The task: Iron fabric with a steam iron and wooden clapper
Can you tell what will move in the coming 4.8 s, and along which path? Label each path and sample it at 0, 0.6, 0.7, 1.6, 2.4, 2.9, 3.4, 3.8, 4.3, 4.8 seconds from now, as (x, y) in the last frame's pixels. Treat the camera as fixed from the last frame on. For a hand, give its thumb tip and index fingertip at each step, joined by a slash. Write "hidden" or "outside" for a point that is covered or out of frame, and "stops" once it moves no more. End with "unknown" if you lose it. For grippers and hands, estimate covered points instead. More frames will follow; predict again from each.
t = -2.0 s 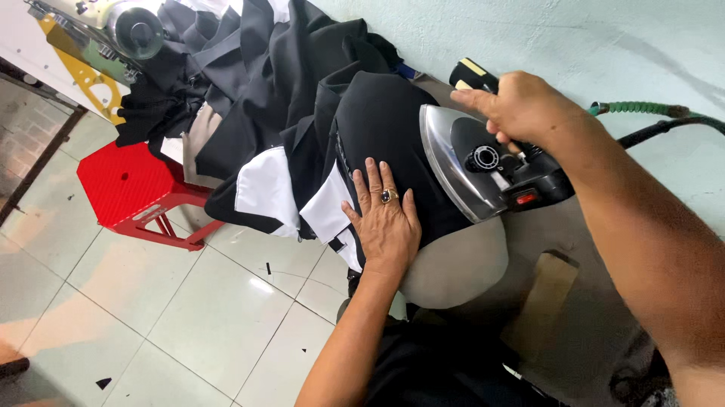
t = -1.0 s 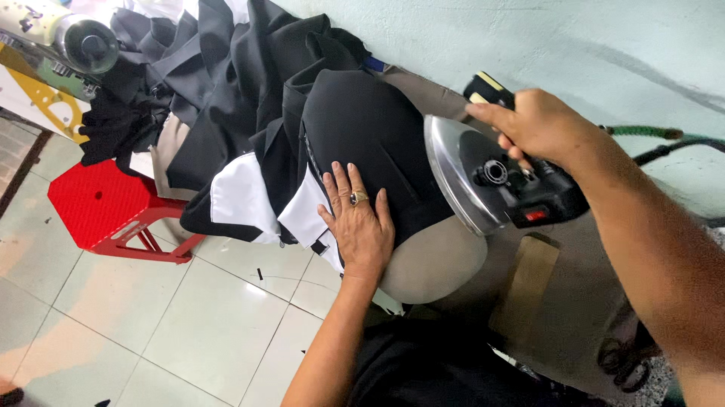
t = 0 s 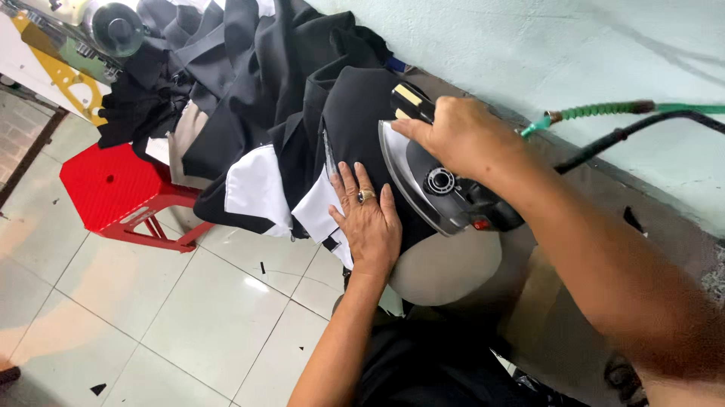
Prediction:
steam iron: (442, 184) (420, 159) (418, 157) (424, 158) (438, 187) (475, 237) (506, 273) (522, 291) (534, 304) (575, 323)
wooden clapper block: (532, 303) (532, 303) (532, 303) (484, 322) (318, 95) (372, 106) (399, 134) (408, 144) (414, 153) (423, 165)
left hand: (387, 189)/(359, 166) (394, 207)/(364, 181) (460, 274)/(466, 250) (548, 364)/(583, 342) (335, 128)/(354, 87) (378, 136)/(403, 133) (412, 175)/(436, 169) (419, 183)/(445, 176) (423, 199)/(455, 185) (430, 199)/(453, 203)
right hand: (397, 120)/(442, 133) (362, 99)/(409, 115) (364, 99)/(407, 119) (368, 97)/(416, 122) (387, 131)/(431, 169) (449, 185)/(482, 202) (474, 228)/(504, 234) (488, 249)/(532, 266) (501, 259)/(543, 279) (551, 302)/(580, 311)

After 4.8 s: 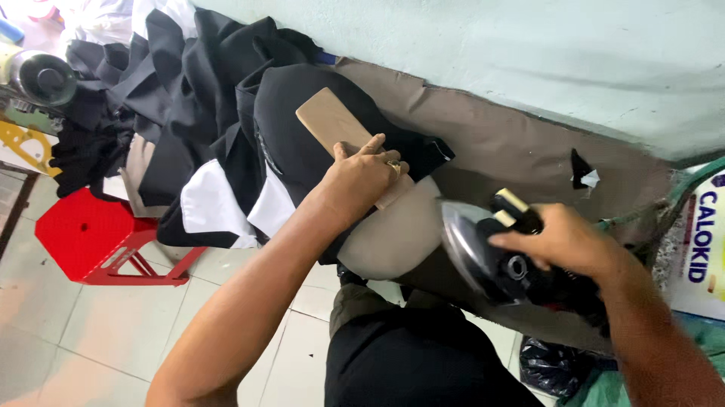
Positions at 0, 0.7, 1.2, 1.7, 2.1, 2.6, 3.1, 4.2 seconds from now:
steam iron: (515, 265) (555, 175) stops
wooden clapper block: (353, 147) (378, 160) (368, 162) (314, 144) (278, 110) (299, 119) (342, 170) (500, 219)
black trousers with white pockets: (281, 130) (281, 130) (281, 130) (281, 130) (281, 130) (281, 130) (281, 130) (303, 151)
left hand: (371, 179)/(395, 178) (390, 192)/(414, 197) (373, 211)/(402, 156) (326, 179)/(302, 158) (328, 179)/(297, 156) (322, 180)/(295, 156) (321, 185)/(301, 156) (336, 262)/(291, 243)
right hand: (494, 250)/(524, 252) (554, 193)/(566, 194) (423, 178)/(423, 170) (307, 148)/(304, 107) (268, 112)/(261, 61) (281, 119)/(282, 72) (326, 174)/(321, 127) (419, 213)/(435, 200)

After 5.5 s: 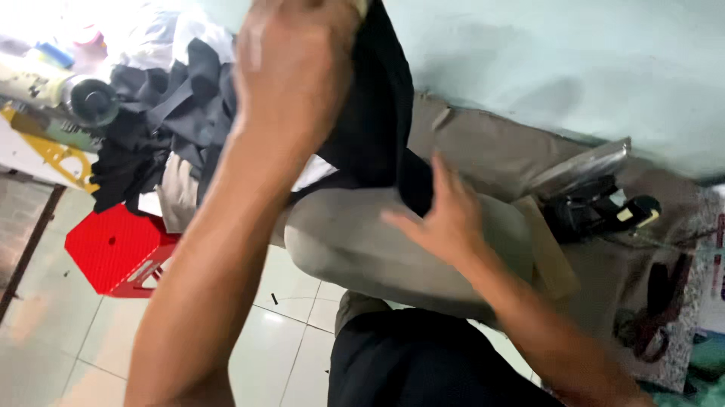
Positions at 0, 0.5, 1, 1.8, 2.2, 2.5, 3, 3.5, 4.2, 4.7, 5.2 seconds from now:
steam iron: (589, 194) (589, 194) (589, 194) (589, 194) (589, 194) (589, 194) (589, 194) (589, 194) (589, 194) (578, 182) (444, 246)
black trousers with white pockets: (362, 107) (403, 81) (395, 132) (402, 180) (385, 156) (383, 153) (376, 171) (412, 181) (334, 139) stops
beige oval pressing pad: (402, 249) (422, 275) stops
left hand: (332, 40)/(328, 35) (269, 36)/(249, 24) (278, 209)/(285, 177) (275, 248)/(288, 222) (343, 174)/(332, 184) (307, 173)/(287, 169) (318, 194)/(291, 173) (372, 214)/(356, 182) (355, 225)/(339, 198) (343, 225)/(329, 206) (340, 225)/(321, 207)

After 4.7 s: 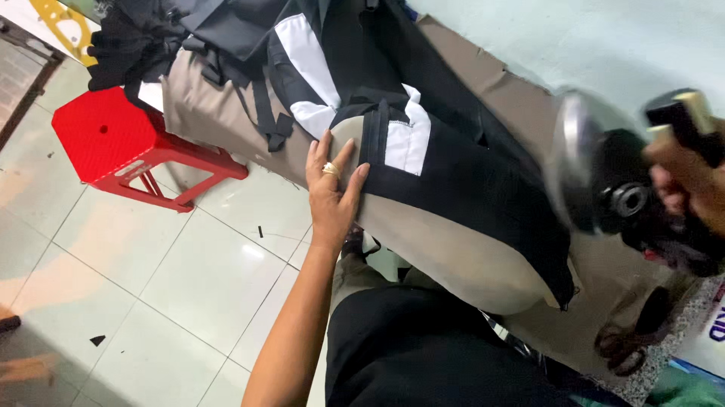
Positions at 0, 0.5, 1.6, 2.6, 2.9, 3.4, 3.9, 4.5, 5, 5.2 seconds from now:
steam iron: (629, 187) (476, 216) (421, 193) (420, 195) (422, 198) (428, 191) (423, 175) (416, 183) (417, 190) (414, 191)
wooden clapper block: hidden hidden hidden hidden hidden (315, 289) (274, 134) (282, 110) (274, 99) (274, 99)
black trousers with white pockets: (442, 141) (442, 141) (442, 141) (442, 141) (442, 141) (442, 141) (442, 141) (442, 141) (442, 141) (393, 72)
left hand: (363, 169)/(353, 144) (360, 168)/(344, 143) (359, 232)/(353, 219) (603, 294)/(597, 259) (614, 341)/(603, 330) (360, 261)/(348, 254) (324, 154)/(320, 114) (324, 139)/(327, 102) (365, 93)/(362, 82) (370, 95)/(376, 78)
right hand: (658, 131)/(650, 135) (419, 195)/(471, 183) (348, 182)/(402, 155) (341, 188)/(390, 159) (339, 181)/(399, 157) (350, 168)/(401, 147) (372, 141)/(423, 140) (379, 158)/(432, 154) (367, 225)/(416, 210) (368, 226)/(416, 208)

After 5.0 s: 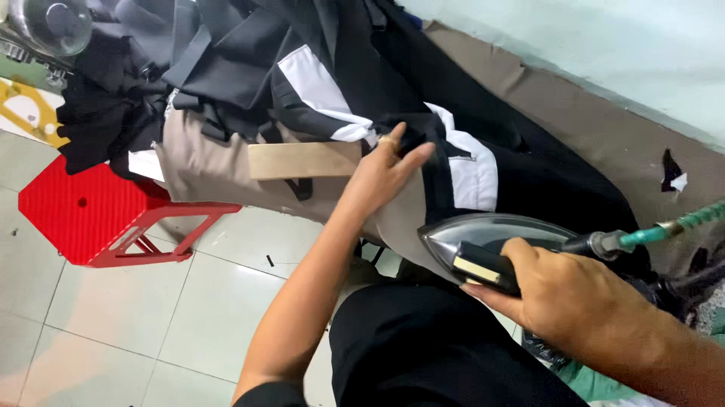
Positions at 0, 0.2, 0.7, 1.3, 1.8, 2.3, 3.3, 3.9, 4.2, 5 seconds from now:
steam iron: (515, 251) (509, 250) (486, 220) (456, 210) (461, 220) (472, 231) (519, 259) (514, 262) (508, 258) (503, 270)
wooden clapper block: (304, 161) (304, 161) (304, 161) (307, 159) (315, 174) (285, 260) (307, 275) (318, 263) (310, 271) (292, 289)
black trousers with white pockets: (442, 119) (442, 114) (453, 104) (458, 119) stops
left hand: (423, 148)/(399, 124) (423, 145)/(413, 117) (417, 141)/(418, 132) (306, 166)/(314, 148) (324, 201)/(312, 159) (300, 254)/(295, 233) (300, 267)/(298, 242) (317, 252)/(311, 225) (308, 259)/(302, 232) (287, 279)/(278, 252)
right hand: (468, 299)/(520, 273) (467, 297)/(515, 268) (443, 248)/(494, 228) (421, 186)/(475, 191) (411, 165)/(470, 171) (401, 196)/(457, 182) (485, 303)/(534, 275) (478, 307)/(528, 285) (474, 303)/(525, 282) (483, 295)/(526, 257)

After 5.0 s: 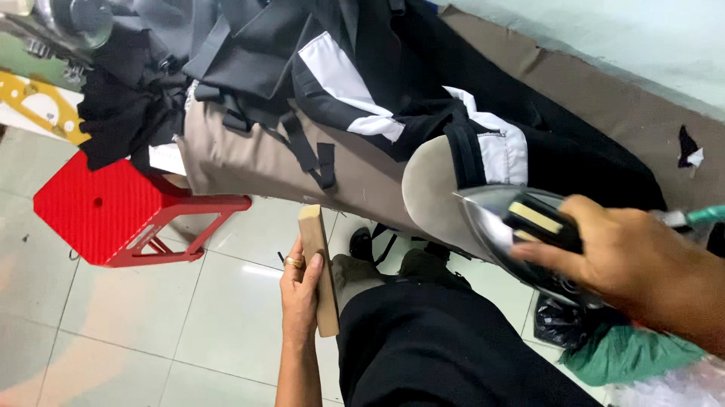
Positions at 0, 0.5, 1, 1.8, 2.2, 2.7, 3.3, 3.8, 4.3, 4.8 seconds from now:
steam iron: (538, 235) (533, 233) (533, 224) (597, 243) (621, 249) (643, 266) (679, 291) (642, 222) (619, 195) (649, 203)
wooden clapper block: (319, 270) (317, 275) (389, 194) (446, 187) (483, 185) (526, 183) (536, 187) (464, 168) (454, 161) (458, 162)
left hand: (317, 259)/(304, 235) (317, 262)/(305, 239) (385, 224)/(363, 173) (467, 219)/(498, 183) (501, 218)/(538, 185) (541, 216)/(580, 181) (559, 241)/(566, 197) (477, 188)/(459, 140) (477, 194)/(450, 139) (479, 194)/(452, 138)
right hand: (520, 260)/(560, 221) (514, 237)/(564, 219) (498, 225)/(548, 215) (580, 255)/(630, 246) (605, 264)/(653, 258) (631, 282)/(677, 269) (677, 286)/(691, 269) (596, 193)/(629, 199) (583, 126)/(614, 144) (616, 139)/(650, 155)

